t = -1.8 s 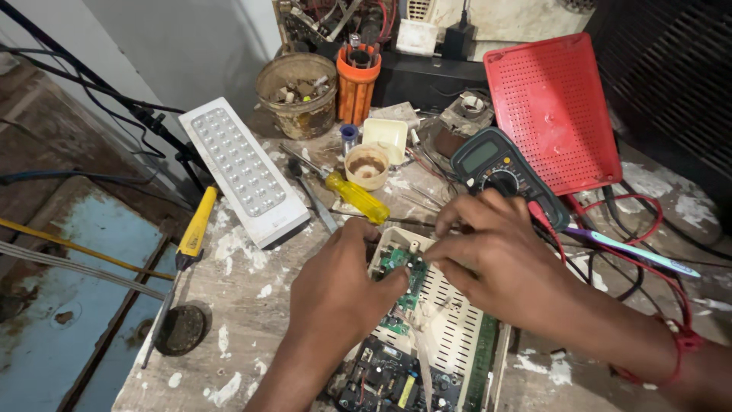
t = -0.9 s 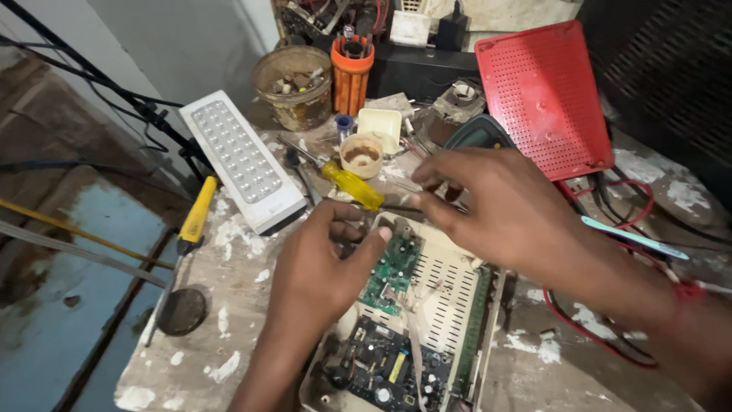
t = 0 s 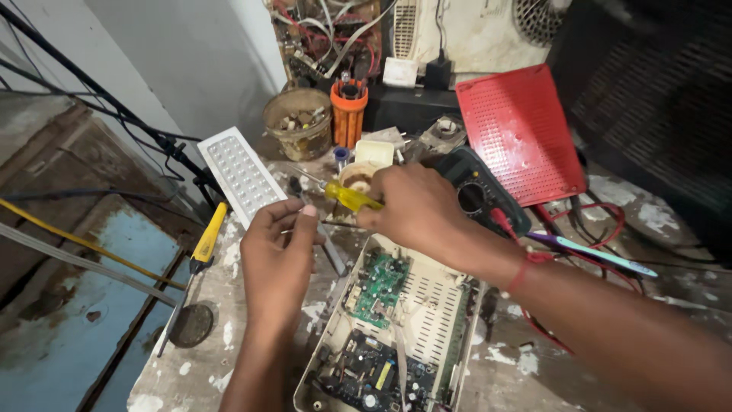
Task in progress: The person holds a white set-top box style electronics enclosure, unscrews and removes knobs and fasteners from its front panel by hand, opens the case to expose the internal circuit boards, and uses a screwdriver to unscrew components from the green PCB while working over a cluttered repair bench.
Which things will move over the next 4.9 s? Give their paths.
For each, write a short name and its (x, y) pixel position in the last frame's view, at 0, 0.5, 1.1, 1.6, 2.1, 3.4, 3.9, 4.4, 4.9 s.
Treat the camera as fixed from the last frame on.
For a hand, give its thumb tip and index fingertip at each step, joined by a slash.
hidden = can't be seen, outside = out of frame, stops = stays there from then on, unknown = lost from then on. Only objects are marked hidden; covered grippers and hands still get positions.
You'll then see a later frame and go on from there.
yellow-handled screwdriver: (339, 192) (368, 214) (393, 199) (392, 186) (455, 159) (453, 201) (445, 201) (434, 201) (419, 199)
left hand: (309, 213)/(303, 207) (313, 213)/(330, 205) (345, 192)/(356, 198) (352, 177)/(364, 187) (392, 220)/(387, 215) (379, 264)/(380, 233) (382, 264)/(376, 235) (386, 262)/(382, 230) (385, 261)/(383, 229)
right hand: (364, 222)/(378, 199) (446, 208)/(432, 220) (450, 207)/(455, 200) (439, 211)/(440, 179) (519, 135)/(490, 132) (482, 169)/(470, 162) (467, 177)/(461, 121) (453, 173)/(430, 103) (432, 183)/(413, 122)

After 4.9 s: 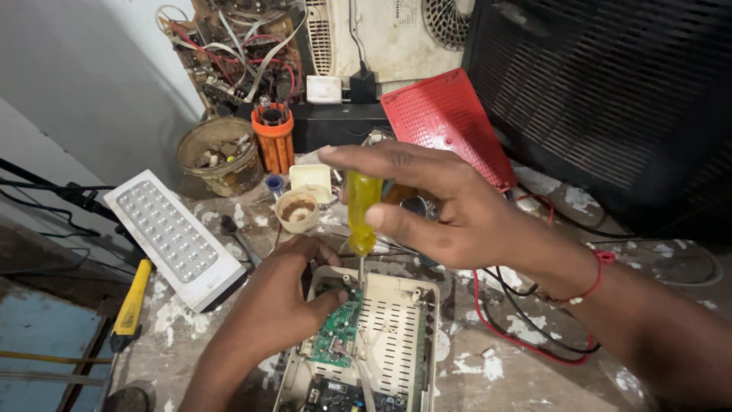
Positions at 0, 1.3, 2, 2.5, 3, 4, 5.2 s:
yellow-handled screwdriver: (363, 236) (365, 240) (364, 242) (355, 238) (355, 250) stops
left hand: (342, 295)/(334, 261) (341, 300)/(333, 265) (338, 297)/(328, 263) (311, 273)/(303, 272) (310, 273)/(302, 277) (310, 274)/(310, 271) (310, 273)/(309, 271)
right hand: (372, 221)/(340, 160) (370, 216)/(353, 164) (373, 215)/(374, 164) (361, 223)/(342, 143) (364, 230)/(347, 174) (369, 211)/(377, 178) (370, 207)/(351, 163)

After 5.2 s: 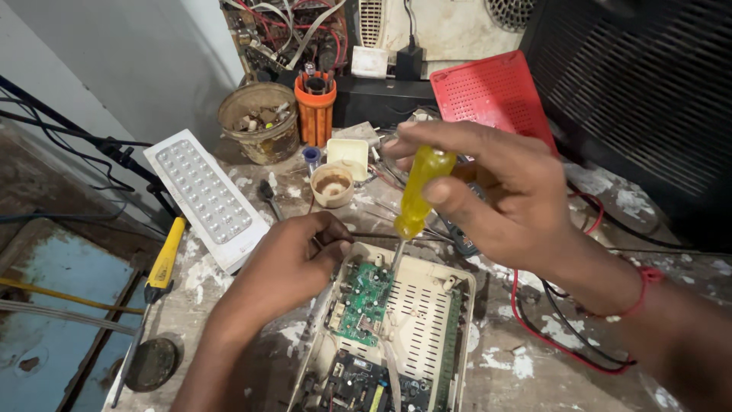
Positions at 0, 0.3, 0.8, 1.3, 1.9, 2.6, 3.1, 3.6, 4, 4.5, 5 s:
yellow-handled screwdriver: (409, 223) (404, 226) (406, 228) (419, 221) (406, 222) (419, 223) (414, 231) (413, 237) (419, 230) (421, 230) (430, 217)
left hand: (344, 249)/(342, 247) (344, 248)/(343, 250) (343, 250)/(343, 247) (344, 246)/(354, 243) (414, 251)/(399, 250) (342, 209)/(338, 185) (351, 225)/(351, 221) (355, 224)/(354, 224) (355, 224)/(351, 224) (356, 224)/(351, 231) (350, 227)/(345, 226)
right hand: (432, 183)/(415, 133) (435, 192)/(404, 154) (436, 203)/(419, 161) (428, 182)/(458, 148) (431, 171)/(414, 126) (407, 201)/(425, 139) (425, 205)/(403, 157) (438, 214)/(413, 171) (439, 190)/(431, 150) (427, 196)/(444, 161) (465, 168)/(457, 141)

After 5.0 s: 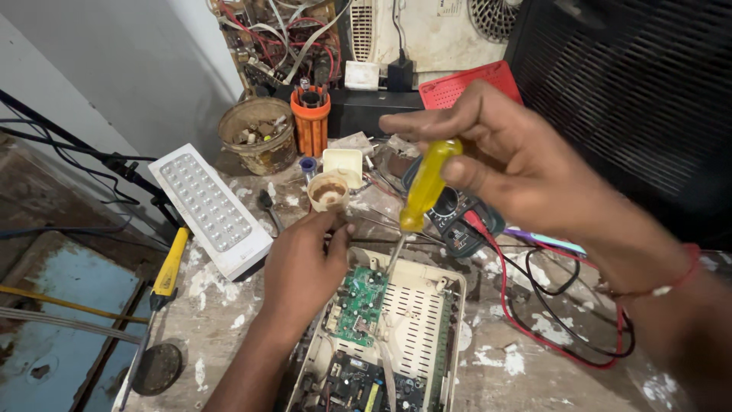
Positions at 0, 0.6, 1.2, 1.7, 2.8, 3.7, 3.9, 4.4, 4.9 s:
yellow-handled screwdriver: (413, 217) (401, 229) (408, 223) (402, 228) (402, 233) (398, 227) (393, 237) (399, 235) (399, 239)
left hand: (344, 231)/(340, 230) (347, 230)/(349, 232) (344, 235)/(344, 232) (347, 230)/(344, 234) (365, 234)/(370, 227) (397, 255)/(391, 242) (393, 260)/(393, 252) (390, 254)/(392, 247) (397, 256)/(398, 252)
right hand: (442, 172)/(436, 148) (404, 208)/(389, 170) (434, 195)/(413, 162) (408, 213)/(390, 140) (389, 215)/(413, 167) (411, 196)/(372, 149) (403, 219)/(385, 174) (432, 211)/(379, 155) (400, 227)/(383, 178)

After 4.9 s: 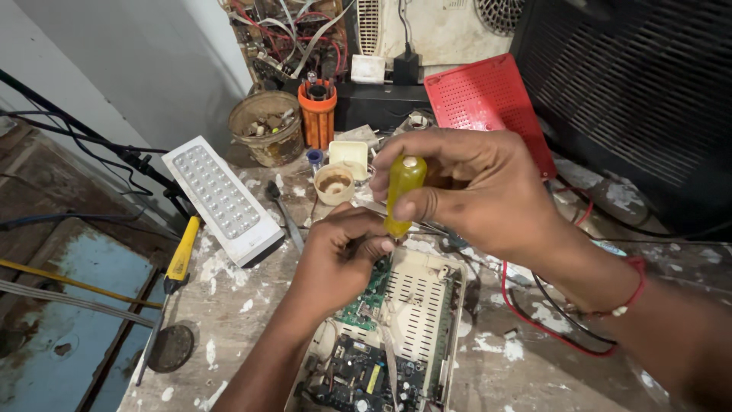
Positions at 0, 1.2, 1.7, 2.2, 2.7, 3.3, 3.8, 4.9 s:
yellow-handled screwdriver: (398, 223) (409, 227) (422, 229) (416, 207) (412, 213) (415, 218) (424, 200) (376, 204)
left hand: (397, 242)/(398, 238) (328, 191)/(329, 169) (359, 221)/(363, 212) (357, 219)/(361, 212) (354, 220)/(363, 212) (354, 221)/(364, 213) (354, 221)/(358, 212) (310, 206)/(307, 177)
right hand: (396, 210)/(381, 163) (398, 213)/(391, 160) (401, 186)/(448, 156) (427, 164)/(425, 135) (418, 190)/(396, 155) (412, 198)/(401, 151) (427, 170)/(416, 133) (409, 223)/(399, 188)

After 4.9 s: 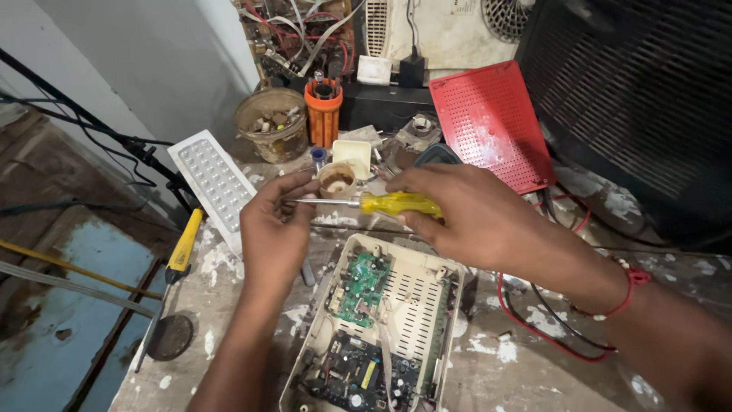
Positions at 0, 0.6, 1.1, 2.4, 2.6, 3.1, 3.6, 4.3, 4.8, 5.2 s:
yellow-handled screwdriver: (375, 204) (382, 161) (365, 181) (364, 204) stops
white enclosure with circuit boards: (376, 330) (376, 330) (376, 330) (375, 330) (371, 326) (368, 308) (366, 299) (333, 227) (341, 229) (345, 245)
gray ribbon cable: hidden hidden hidden hidden hidden (418, 388) (418, 388) (409, 249) (448, 220) (439, 220)
left hand: (311, 203)/(309, 175) (285, 203)/(264, 166) (313, 206)/(297, 187) (361, 252)/(353, 236) (357, 247)/(347, 235) (344, 238)/(337, 195) (333, 229)/(336, 205) (255, 185)/(253, 169) (262, 189)/(261, 172) (275, 192)/(276, 168)
right hand: (406, 223)/(398, 188) (407, 170)/(407, 139) (391, 193)/(385, 168) (406, 262)/(391, 245) (402, 256)/(395, 241) (391, 226)/(389, 217) (399, 221)/(395, 193) (411, 272)/(416, 238) (456, 240)/(456, 212) (467, 193)/(438, 179)

